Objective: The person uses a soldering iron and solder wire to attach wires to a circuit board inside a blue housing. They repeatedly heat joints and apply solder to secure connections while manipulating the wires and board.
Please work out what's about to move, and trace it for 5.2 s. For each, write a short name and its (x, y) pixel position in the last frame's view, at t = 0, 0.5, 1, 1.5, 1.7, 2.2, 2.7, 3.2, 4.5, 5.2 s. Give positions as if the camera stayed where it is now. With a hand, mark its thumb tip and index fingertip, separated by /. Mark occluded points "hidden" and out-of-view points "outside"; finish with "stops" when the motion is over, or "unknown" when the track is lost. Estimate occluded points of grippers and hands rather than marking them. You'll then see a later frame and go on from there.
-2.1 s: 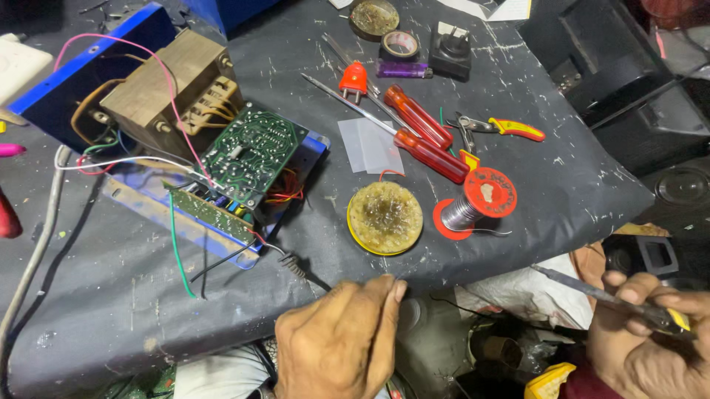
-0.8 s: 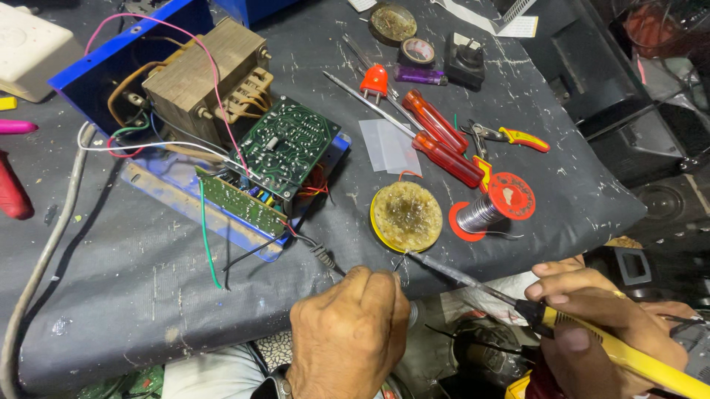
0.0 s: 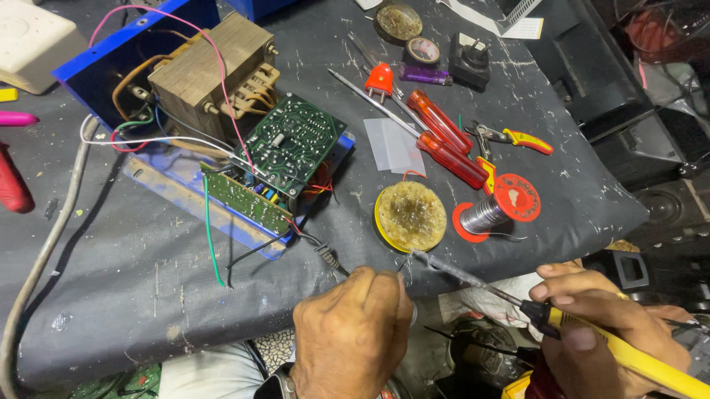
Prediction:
yellow-handled soldering iron: (541, 316) (558, 319) (545, 314) (545, 313) (554, 316) (575, 314) (550, 244) (492, 235) (413, 218) (623, 228)
short green wire: (209, 235) (209, 235) (209, 235) (209, 235) (209, 235) (209, 235) (209, 235) (227, 199) (264, 194) (75, 217)
left hand: (400, 291)/(388, 302) (402, 285)/(396, 281) (402, 286)/(393, 292) (396, 283)/(392, 289) (397, 285)/(393, 289) (404, 293)/(394, 305) (273, 290)/(257, 281) (248, 237)/(234, 226) (268, 243)/(262, 229) (74, 290)/(28, 272)
right hand: (574, 321)/(566, 311) (593, 320)/(579, 307) (584, 319)/(567, 313) (580, 317)/(564, 312) (576, 327)/(575, 307) (613, 324)/(588, 301) (560, 244)/(549, 221) (508, 252)/(515, 205) (416, 232)/(449, 209) (572, 225)/(581, 215)

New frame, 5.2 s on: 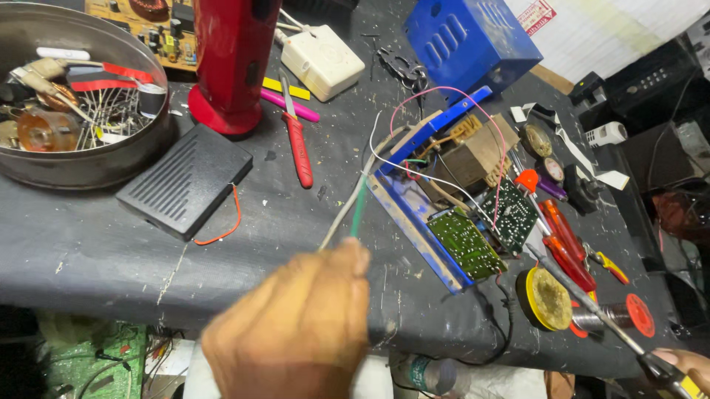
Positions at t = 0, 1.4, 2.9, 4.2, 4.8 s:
yellow-handled soldering iron: (655, 367) (618, 367) (546, 324) (520, 327) (535, 338)
short green wire: (358, 211) (294, 206) stops
thin black wire with blue connector: hidden (302, 355) (265, 370) (279, 361) (280, 361)
left hand: (358, 268)/(349, 244) (445, 248)/(436, 252) (444, 247)/(435, 257) (438, 250)/(430, 251) (437, 248)/(431, 254)
right hand: (609, 349)/(615, 342) (615, 355)/(611, 336) (550, 342)/(577, 317) (513, 357)/(540, 332) (529, 365)/(563, 338)

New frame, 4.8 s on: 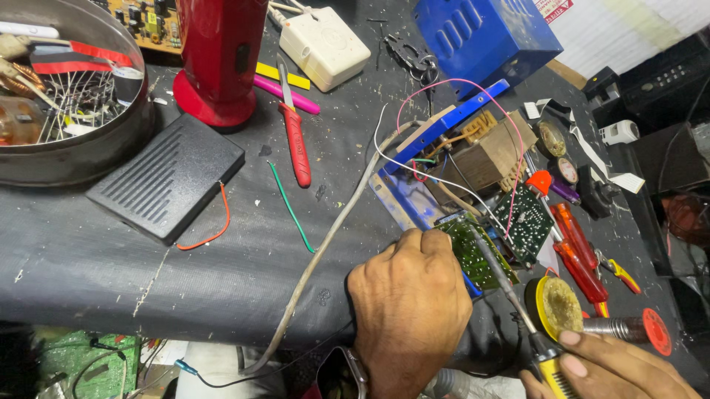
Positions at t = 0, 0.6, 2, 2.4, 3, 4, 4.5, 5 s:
yellow-handled soldering iron: (541, 349) (577, 375) outside outside outside hidden hidden hidden
left hand: (443, 254)/(436, 260) (446, 251)/(435, 260) (434, 234)/(409, 244) (384, 232)/(374, 225) (383, 268)/(388, 247) (424, 343)/(414, 300) (423, 334)/(420, 314) (420, 272)/(422, 254)
right hand: (533, 376)/(572, 351) (607, 375)/(593, 354) outside outside outside (421, 373)/(436, 359) unknown

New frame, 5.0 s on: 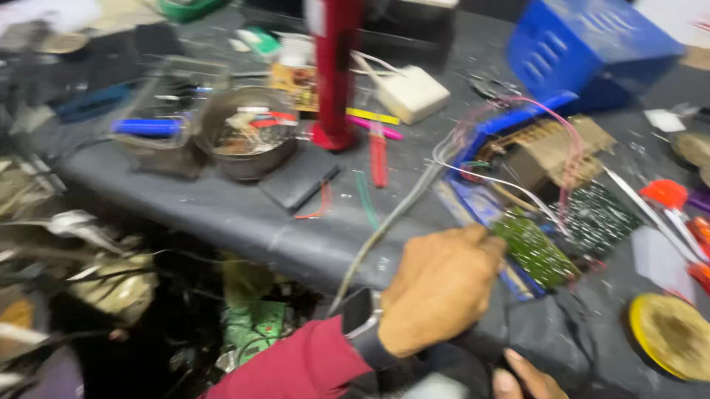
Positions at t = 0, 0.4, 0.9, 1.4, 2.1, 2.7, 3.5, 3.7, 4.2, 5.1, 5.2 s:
thin black wire with blue connector: hidden (512, 324) (532, 320) (502, 301) (489, 301) (512, 303) (482, 297) (518, 306) (518, 314) (505, 309) (512, 306)
left hand: (488, 271)/(492, 256) (496, 271)/(491, 245) (477, 238)/(490, 204) (481, 234)/(499, 212) (486, 230)/(507, 214) (499, 231)/(511, 213) (500, 227)/(509, 215) (497, 227)/(511, 215) (500, 228)/(523, 215) (501, 227)/(511, 215) (500, 228)/(513, 212)
right hand: (506, 376)/(511, 359) (521, 395)/(524, 370) (533, 379)/(576, 369) (527, 294)/(555, 291) (548, 291)/(568, 284) (548, 314)/(597, 300) outside/(507, 376) outside/(528, 386) outside (518, 343)/(509, 350) (519, 339)/(517, 357)

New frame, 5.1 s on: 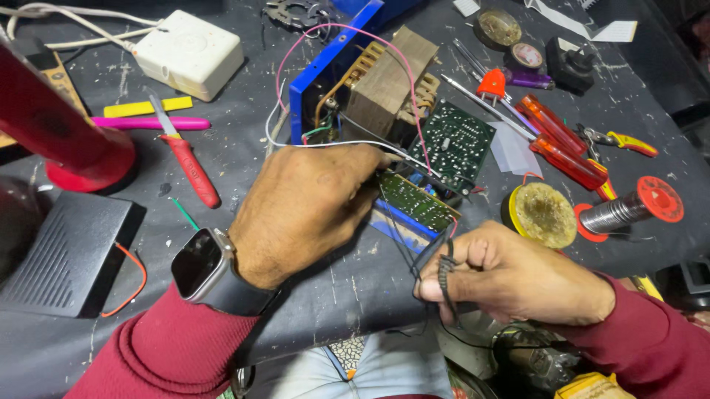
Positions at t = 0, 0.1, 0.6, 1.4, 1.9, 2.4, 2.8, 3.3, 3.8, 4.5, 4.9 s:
thin black wire with blue connector: (412, 266) (417, 260) (465, 301) (464, 301) (461, 301) (456, 294) (458, 286) (459, 298) (459, 295) (460, 288) (461, 289)
small olive-green circuit board: (417, 203) (416, 203) (413, 204) (432, 215) (434, 214) (429, 211) (428, 210) (428, 211) (425, 211) (415, 201) (417, 200)
left hand: (375, 187)/(379, 170) (374, 190)/(380, 166) (369, 191)/(378, 161) (381, 221)/(414, 178) (388, 218)/(412, 182) (393, 206)/(407, 171) (396, 206)/(404, 170) (388, 207)/(404, 172) (384, 225)/(405, 174) (370, 190)/(373, 143) (366, 188)/(373, 157)
right hand: (434, 286)/(428, 292) (434, 282)/(438, 297) (439, 255)/(466, 268) (436, 243)/(457, 259) (435, 243)/(453, 259) (428, 239)/(463, 257) (423, 234)/(450, 248) (448, 219)/(475, 239) (452, 218)/(478, 238) (450, 212)/(472, 230) (450, 211)/(473, 230)

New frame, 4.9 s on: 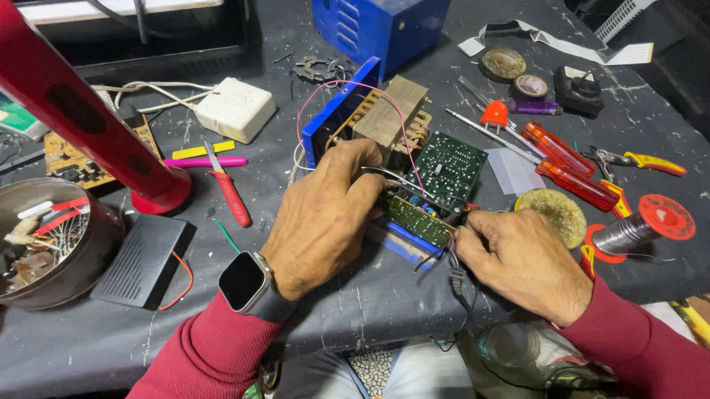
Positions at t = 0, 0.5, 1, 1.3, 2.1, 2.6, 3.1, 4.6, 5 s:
thin black wire with blue connector: (472, 308) (470, 304) (462, 308) (457, 309) (458, 315) (452, 311) hidden hidden hidden
left hand: (373, 210)/(376, 183) (370, 219)/(383, 171) (365, 206)/(384, 166) (431, 250)/(433, 207) unknown
right hand: (457, 232)/(483, 250) (456, 231)/(479, 248) (451, 232)/(472, 250) (446, 232)/(467, 248) (448, 230)/(468, 244) (439, 232)/(457, 244) (440, 233)/(457, 246) (463, 219)/(482, 235) (451, 226)/(479, 241)

